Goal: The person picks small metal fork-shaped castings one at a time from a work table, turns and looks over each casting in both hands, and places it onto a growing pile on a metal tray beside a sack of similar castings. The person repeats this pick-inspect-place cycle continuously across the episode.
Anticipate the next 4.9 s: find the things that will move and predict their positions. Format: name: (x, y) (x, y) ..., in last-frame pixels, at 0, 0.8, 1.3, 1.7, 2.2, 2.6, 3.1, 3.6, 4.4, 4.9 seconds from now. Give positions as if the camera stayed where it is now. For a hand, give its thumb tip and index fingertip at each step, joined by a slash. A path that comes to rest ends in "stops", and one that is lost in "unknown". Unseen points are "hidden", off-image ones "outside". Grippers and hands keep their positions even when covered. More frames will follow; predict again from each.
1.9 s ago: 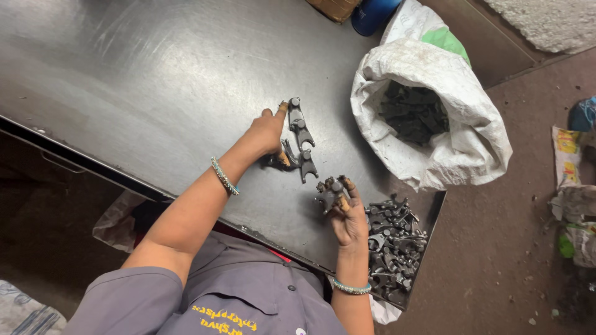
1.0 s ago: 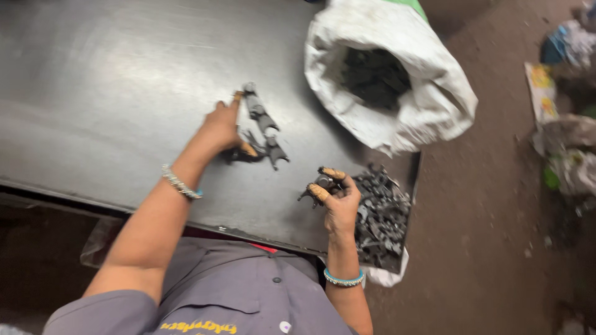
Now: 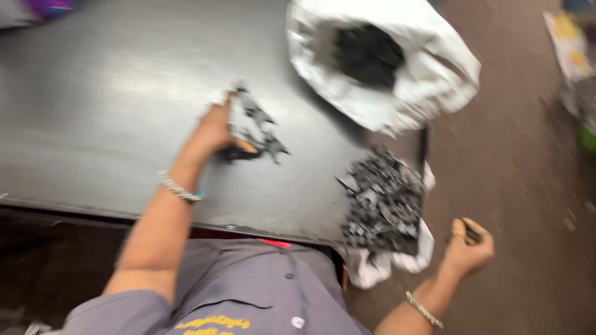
metal fork casting: (274, 147) (289, 156) (290, 158) (295, 156) (290, 155) (292, 147) (296, 172) (295, 177) (323, 152) hidden
metal fork casting: (260, 115) (260, 115) (260, 115) (260, 115) (260, 115) (260, 115) (260, 115) (273, 133) (268, 151) (270, 157)
metal fork casting: (250, 138) (250, 138) (250, 138) (250, 138) (250, 138) (250, 138) (250, 138) (259, 148) (251, 156) (251, 156)
left hand: (244, 137)/(235, 81) (249, 141)/(231, 78) (247, 139)/(235, 89) (277, 145)/(277, 116) (242, 154)/(229, 129) (181, 143)/(130, 105) (237, 129)/(219, 92) (289, 107)/(287, 88) (250, 158)/(219, 105) (255, 161)/(234, 83)
right hand: (456, 217)/(467, 218) (291, 158)/(297, 143) (292, 171)/(294, 139) (296, 166)/(296, 139) (294, 163)/(297, 138) (293, 159)/(297, 137) (296, 180)/(302, 161) (302, 184)/(315, 163) (345, 139)/(327, 143) (278, 157)/(278, 142)

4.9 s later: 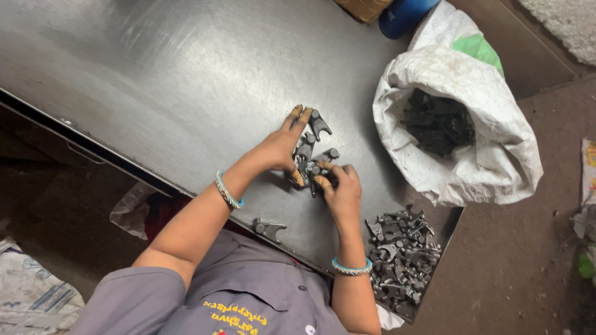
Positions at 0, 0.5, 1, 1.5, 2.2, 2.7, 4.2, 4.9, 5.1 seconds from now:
metal fork casting: (316, 179) (317, 187) (328, 222) (455, 327) hidden hidden hidden hidden hidden
metal fork casting: (302, 169) (302, 169) (302, 169) (302, 169) (302, 169) (302, 169) (316, 185) (315, 192) (316, 203)
metal fork casting: (326, 156) (326, 156) (326, 156) (326, 156) (326, 156) (331, 189) hidden hidden hidden
left hand: (297, 176)/(309, 102) (294, 174)/(324, 108) (295, 185)/(316, 123) (285, 190)/(306, 135) (293, 191)/(305, 131) (299, 187)/(308, 133) (300, 192)/(316, 135) (320, 122)/(338, 110) (309, 136)/(329, 125)
right hand: (318, 180)/(324, 167) (318, 191)/(317, 167) (322, 233)/(343, 208) (438, 310)/(455, 319) (348, 192)/(352, 173) (329, 198)/(345, 178) (313, 198)/(322, 189) (313, 209)/(323, 200) (316, 217)/(335, 201)

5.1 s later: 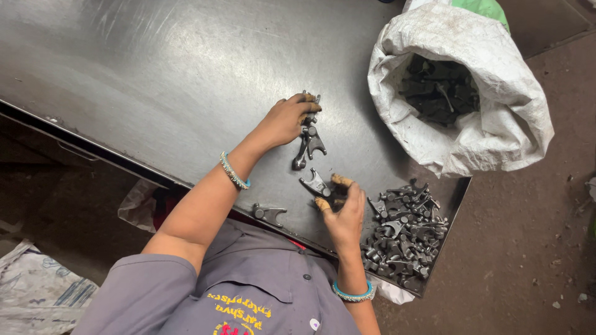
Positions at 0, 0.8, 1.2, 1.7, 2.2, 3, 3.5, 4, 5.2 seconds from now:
metal fork casting: (317, 185) (342, 185) (351, 179) (336, 174) (352, 190) (336, 194) hidden hidden hidden
metal fork casting: (310, 107) (314, 121) stops
metal fork casting: (268, 214) (268, 214) (271, 213) (272, 216) (312, 183) (304, 189) (303, 189) (303, 189) (298, 184)
metal fork casting: hidden hidden (317, 161) (317, 161) (317, 161) (317, 161) (319, 165) (410, 222) hidden
metal fork casting: hidden hidden (256, 97) (256, 97) (256, 97) (256, 97) (256, 97) (256, 97) (289, 136)
metal fork casting: hidden hidden (157, 59) (157, 59) (157, 59) (157, 59) (157, 59) (195, 71) hidden
left hand: (306, 117)/(326, 103) (288, 143)/(292, 125) (269, 201)/(269, 174) (261, 213)/(273, 185) (325, 196)/(322, 170) (300, 184)/(299, 172) (291, 167)/(279, 141) (221, 109)/(193, 43) (280, 155)/(292, 125)
right hand: (319, 200)/(337, 182) (359, 187)/(345, 183) (361, 173)/(358, 172) (336, 180)/(344, 163) (368, 197)/(372, 172) (341, 193)/(341, 193) (317, 176)/(333, 159) (384, 223)/(418, 217) (294, 192)/(305, 173)

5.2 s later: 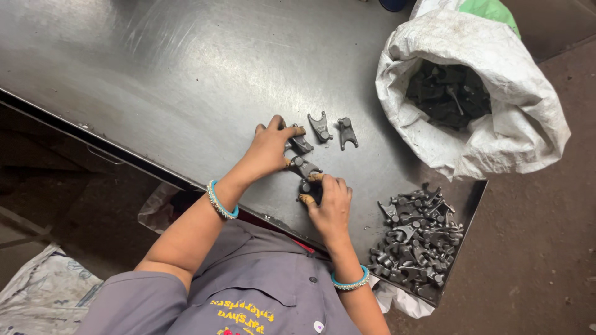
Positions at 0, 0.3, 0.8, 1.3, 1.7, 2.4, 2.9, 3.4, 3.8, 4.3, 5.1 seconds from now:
metal fork casting: (346, 132) (346, 132) (346, 132) (346, 132) (346, 132) (346, 132) (346, 132) (347, 130) (350, 169) (343, 183) (454, 116)
metal fork casting: (304, 167) (304, 167) (304, 167) (330, 183) (348, 193) hidden hidden hidden hidden hidden hidden
metal fork casting: (309, 189) (329, 192) hidden hidden hidden hidden hidden hidden hidden hidden hidden
metal fork casting: (300, 141) (301, 144) (301, 144) (301, 144) (316, 158) (320, 163) (348, 176) hidden hidden hidden hidden
metal fork casting: hidden hidden (285, 148) (289, 151) (302, 166) (312, 167) stops
metal fork casting: hidden hidden hidden hidden (233, 103) (233, 103) (247, 110) (284, 117) (305, 135) (313, 145) (313, 145)
metal fork casting: hidden hidden hidden hidden (124, 128) (141, 119) (234, 113) (276, 122) hidden hidden hidden
left hand: (292, 161)/(303, 131) (294, 165)/(303, 134) (289, 166)/(307, 130) (290, 169)/(308, 133) (303, 180)/(316, 146) (175, 132)/(134, 94) (252, 142)/(227, 84) (287, 148)/(280, 99) (315, 149)/(309, 121) (326, 179)/(328, 173) (312, 164)/(303, 149)
right hand: (306, 197)/(317, 178) (331, 197)/(339, 184) (327, 161)/(343, 141) (337, 184)/(340, 166) (354, 185)/(357, 170) (319, 175)/(331, 169) (367, 172)/(359, 171) (335, 140)/(348, 116) (363, 172)/(375, 151) (358, 189)/(366, 169) (403, 147)/(408, 137)

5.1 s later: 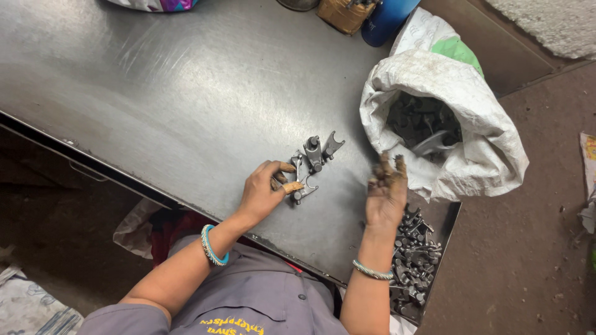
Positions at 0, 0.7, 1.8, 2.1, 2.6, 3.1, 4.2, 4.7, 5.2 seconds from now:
metal fork casting: (332, 145) (332, 145) (332, 145) (332, 145) (330, 158) (349, 188) hidden hidden hidden
metal fork casting: (313, 152) (313, 152) (313, 152) (313, 152) (310, 146) (314, 157) (323, 177) stops
metal fork casting: (301, 167) (324, 179) hidden hidden hidden hidden hidden hidden hidden
metal fork casting: hidden hidden (291, 169) (292, 167) (295, 162) hidden (311, 178) stops
left hand: (299, 186)/(291, 171) (295, 174)/(293, 160) (298, 187)/(288, 152) (306, 177)/(295, 134) (311, 157)/(306, 125) (320, 166)/(318, 141) (289, 166)/(288, 145) (277, 168)/(274, 150) (367, 174)/(373, 150)
right hand: (385, 171)/(390, 161) (322, 191)/(347, 181) outside (422, 243)/(433, 246) (320, 164)/(329, 158) (366, 190)/(358, 182) (442, 290)/(448, 290) outside (398, 187)/(428, 190)

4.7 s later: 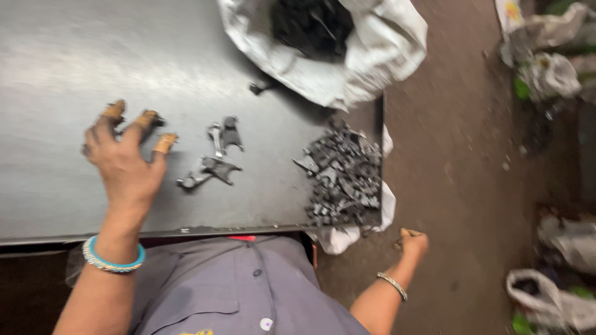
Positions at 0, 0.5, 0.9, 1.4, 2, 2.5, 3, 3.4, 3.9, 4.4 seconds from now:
metal fork casting: hidden (141, 122) (141, 122) (141, 122) (141, 122) (141, 122) (141, 122) (147, 119) (152, 118) (160, 131)
metal fork casting: (261, 87) (253, 94) (246, 99) (206, 106) stops
metal fork casting: hidden (339, 100) (292, 121) (227, 145) (236, 142) (228, 156) (237, 161) (387, 168) hidden hidden
left hand: (170, 141)/(153, 122) (276, 103)/(269, 73) (251, 103)/(241, 100) (211, 131)/(211, 120) (206, 140)/(214, 142) (210, 146)/(214, 140) (220, 153)/(225, 150) (186, 138)/(164, 118) (144, 135)/(133, 115) (157, 123)/(149, 122)
right hand: (400, 220)/(406, 223) (319, 101)/(349, 91) (294, 133)/(306, 116) (240, 153)/(243, 130) (260, 137)/(249, 136) (244, 161)/(256, 135) (249, 167)/(251, 143) (374, 166)/(385, 158) (394, 146)/(403, 140) (218, 155)/(221, 137)

